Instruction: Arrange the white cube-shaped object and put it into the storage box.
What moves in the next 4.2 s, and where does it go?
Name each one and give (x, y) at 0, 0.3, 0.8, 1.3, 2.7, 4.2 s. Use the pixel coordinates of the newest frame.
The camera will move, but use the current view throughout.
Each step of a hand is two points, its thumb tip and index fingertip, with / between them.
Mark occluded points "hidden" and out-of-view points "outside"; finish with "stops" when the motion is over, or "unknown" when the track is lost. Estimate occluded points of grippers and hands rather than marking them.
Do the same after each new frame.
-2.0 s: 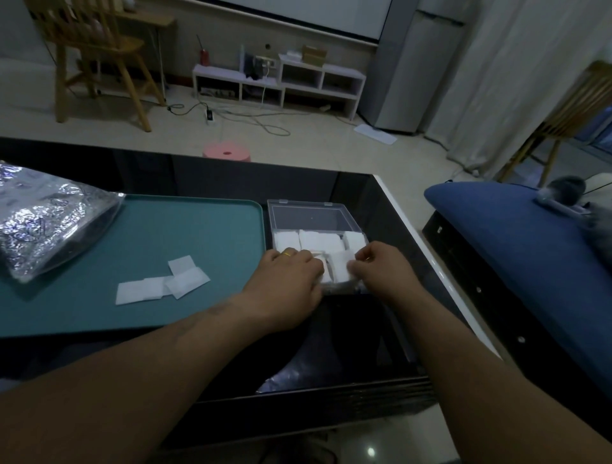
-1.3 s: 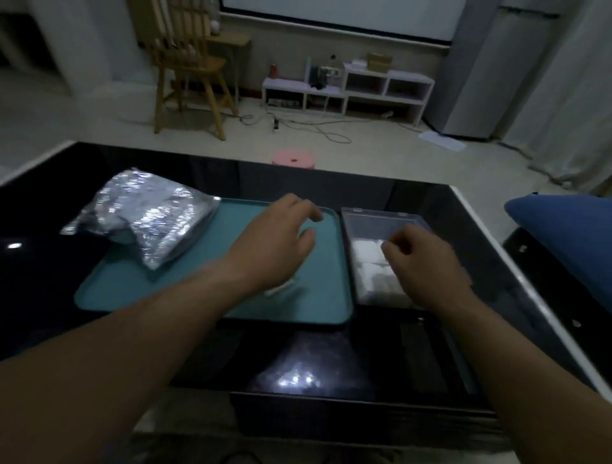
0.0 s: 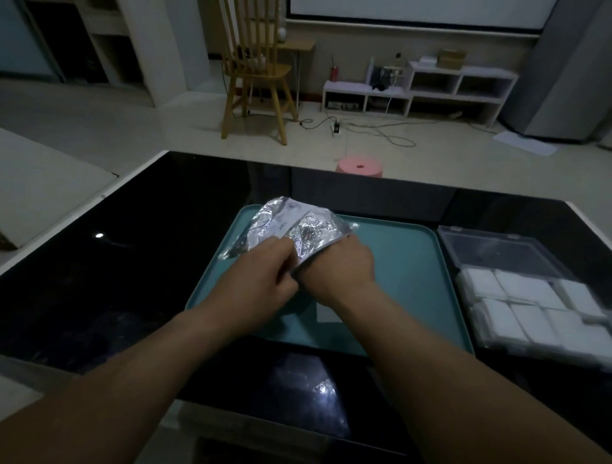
silver foil zip bag: (290, 230) (275, 235) (271, 222) stops
stack of white square pads: hidden hidden (350, 252) (359, 298) (334, 247) (317, 270)
left hand: (290, 277)/(288, 272) (287, 282)/(288, 277) (265, 252)/(262, 250) (345, 309)/(339, 278) (335, 230)/(347, 212) (328, 262)/(337, 238)
right hand: (301, 255)/(305, 231) (293, 277)/(293, 262) (345, 265)/(352, 266) (364, 305)/(363, 270) (371, 270)/(375, 281) (354, 284)/(360, 276)

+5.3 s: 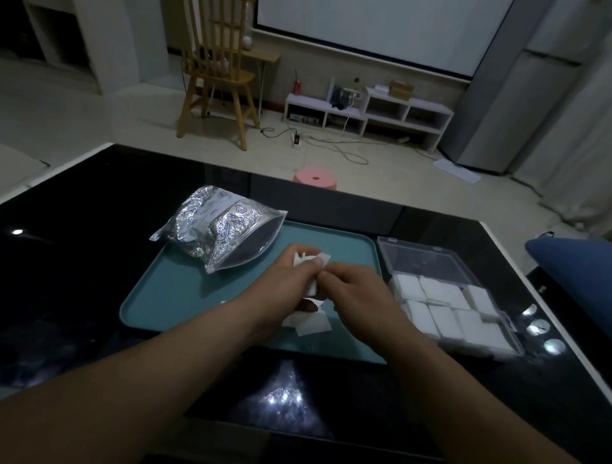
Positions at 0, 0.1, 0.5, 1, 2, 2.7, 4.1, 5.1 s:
stack of white square pads: (309, 270) (308, 270) (294, 283) (294, 294) (262, 274) (296, 288) (393, 311) (521, 295)
left hand: (322, 258)/(324, 254) (313, 261)/(319, 254) (316, 250)/(319, 260) (317, 248)/(329, 279) (281, 265)/(286, 258) (306, 301)/(315, 298) (400, 263)/(417, 296) (467, 301)/(472, 276)
right hand: (321, 271)/(314, 291) (324, 273)/(323, 299) (309, 288)/(313, 280) (279, 314)/(307, 293) (310, 299)/(316, 291) (335, 293)/(342, 305) (375, 335)/(403, 307) (526, 293)/(531, 290)

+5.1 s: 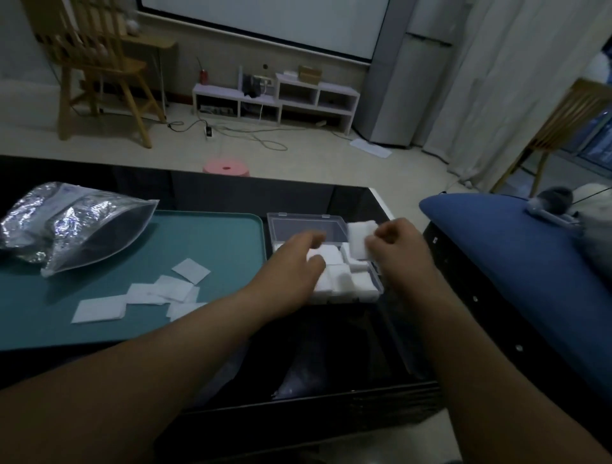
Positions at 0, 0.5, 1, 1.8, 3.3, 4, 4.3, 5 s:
stack of white square pads: (361, 239) (360, 276) (367, 276) stops
stack of white square pads: (167, 290) (167, 290) (167, 290) (167, 290) (195, 234) (190, 228) (137, 226) (139, 261)
thin white square pad: (185, 310) (185, 310) (185, 310) (185, 310) (185, 310) (185, 310) (185, 310) (173, 260)
left hand: (317, 254)/(325, 231) (341, 300)/(339, 286) (364, 312)/(372, 275) (140, 295)/(141, 276) (181, 253)/(177, 267) (174, 233)/(197, 243) (135, 224)/(156, 214) (170, 243)/(157, 251)
right hand: (369, 238)/(371, 234) (367, 270)/(369, 268) (376, 271)/(381, 272) (204, 278)/(211, 272) (211, 230)/(210, 230) (195, 232)/(188, 235) (173, 246)/(170, 251) (174, 266)/(182, 264)

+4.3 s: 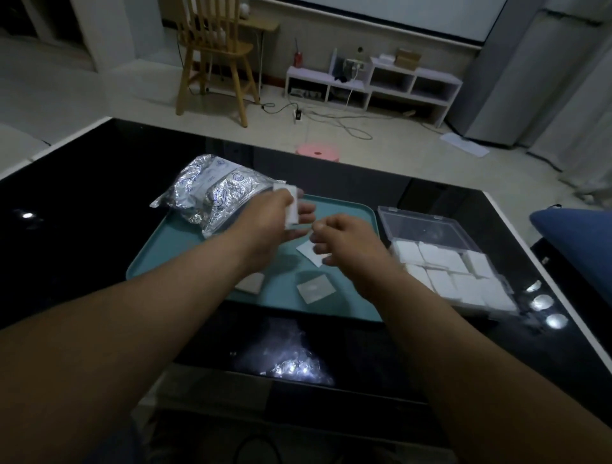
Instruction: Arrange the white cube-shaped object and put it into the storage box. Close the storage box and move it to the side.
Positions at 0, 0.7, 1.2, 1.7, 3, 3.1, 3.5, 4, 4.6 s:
stack of white square pads: (287, 205) (286, 238) (334, 258) (418, 266) (456, 261) (455, 261) (451, 261) (447, 262) (443, 262)
thin white square pad: (316, 288) (318, 243) hidden hidden hidden hidden hidden hidden hidden
left hand: (288, 203)/(303, 196) (317, 226)/(301, 230) (344, 240)/(351, 237) (411, 222)/(423, 251) (455, 272)/(455, 252) (459, 281)/(458, 258) (461, 284)/(457, 258) (460, 279)/(452, 255) (391, 222)/(384, 232)
right hand: (316, 229)/(311, 232) (315, 248)/(325, 247) (338, 246)/(354, 243) (387, 276)/(407, 258) (463, 259)/(462, 257) (464, 259)/(462, 259) (462, 260)/(457, 258) (477, 265)/(467, 253) (483, 242)/(475, 247)

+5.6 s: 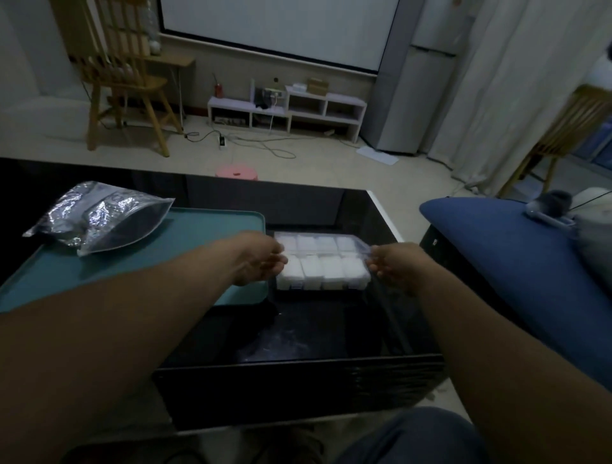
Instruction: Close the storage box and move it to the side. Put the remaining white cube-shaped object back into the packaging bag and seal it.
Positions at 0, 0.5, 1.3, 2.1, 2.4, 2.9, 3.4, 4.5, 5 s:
clear plastic storage box: (321, 262) (320, 262) (322, 257) (321, 260) (320, 259) (301, 206) (292, 192) (273, 191) (273, 191)
thick white rectangular pad: (127, 289) (127, 289) (127, 289) (127, 289) (127, 289) (127, 289) (127, 289) (133, 264) (151, 241)
thin white square pad: (201, 258) (201, 258) (201, 258) (201, 258) (201, 258) (201, 258) (201, 258) (181, 241) (161, 242)
left hand: (278, 251)/(283, 254) (297, 264)/(297, 255) (309, 285)/(305, 258) (303, 278)/(298, 263) (308, 279)/(301, 255) (293, 221)/(296, 203) (282, 187)/(287, 169) (127, 269)/(135, 262) (150, 245)/(159, 247)
right hand: (376, 253)/(369, 259) (365, 269)/(367, 259) (338, 291)/(352, 265) (349, 282)/(355, 262) (351, 280)/(355, 258) (323, 223)/(321, 211) (305, 205)/(312, 183) (180, 252)/(187, 239) (153, 254)/(169, 243)

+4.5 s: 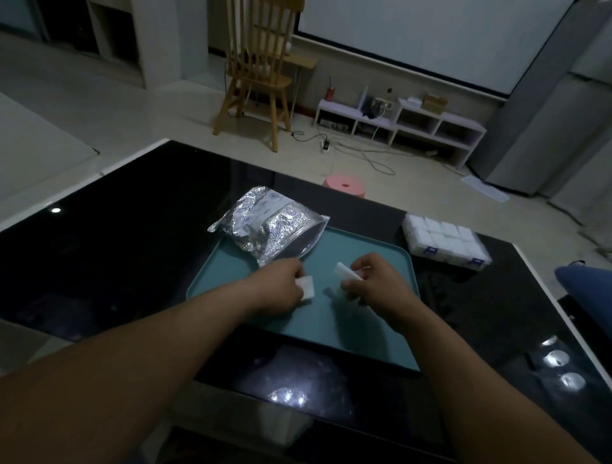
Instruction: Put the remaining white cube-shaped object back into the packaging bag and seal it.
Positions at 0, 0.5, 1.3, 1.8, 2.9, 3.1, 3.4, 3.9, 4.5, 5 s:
silver foil zip bag: (271, 224) (271, 224) (269, 220) (285, 220) (316, 247) (312, 254) (313, 257) (312, 259) (293, 247) (299, 245)
thick white rectangular pad: (304, 288) (328, 270) (306, 247) hidden hidden hidden hidden hidden hidden hidden
thin white square pad: (348, 274) (332, 272) (307, 247) hidden hidden hidden hidden hidden hidden hidden
left hand: (295, 290)/(301, 284) (324, 274)/(331, 278) (268, 259)/(274, 246) (274, 243)/(275, 242) (277, 195)/(273, 200) (274, 196)/(271, 201) (271, 200)/(270, 204) (286, 200)/(283, 205) (261, 189)/(259, 200) (261, 190)/(260, 199)
right hand: (346, 286)/(354, 273) (322, 282)/(336, 273) (312, 253)/(314, 257) (309, 256)/(305, 241) (304, 188)/(304, 184) (269, 181)/(265, 182) (273, 187)/(271, 192) (292, 194)/(292, 201) (340, 212)/(340, 223) (364, 220)/(364, 227)

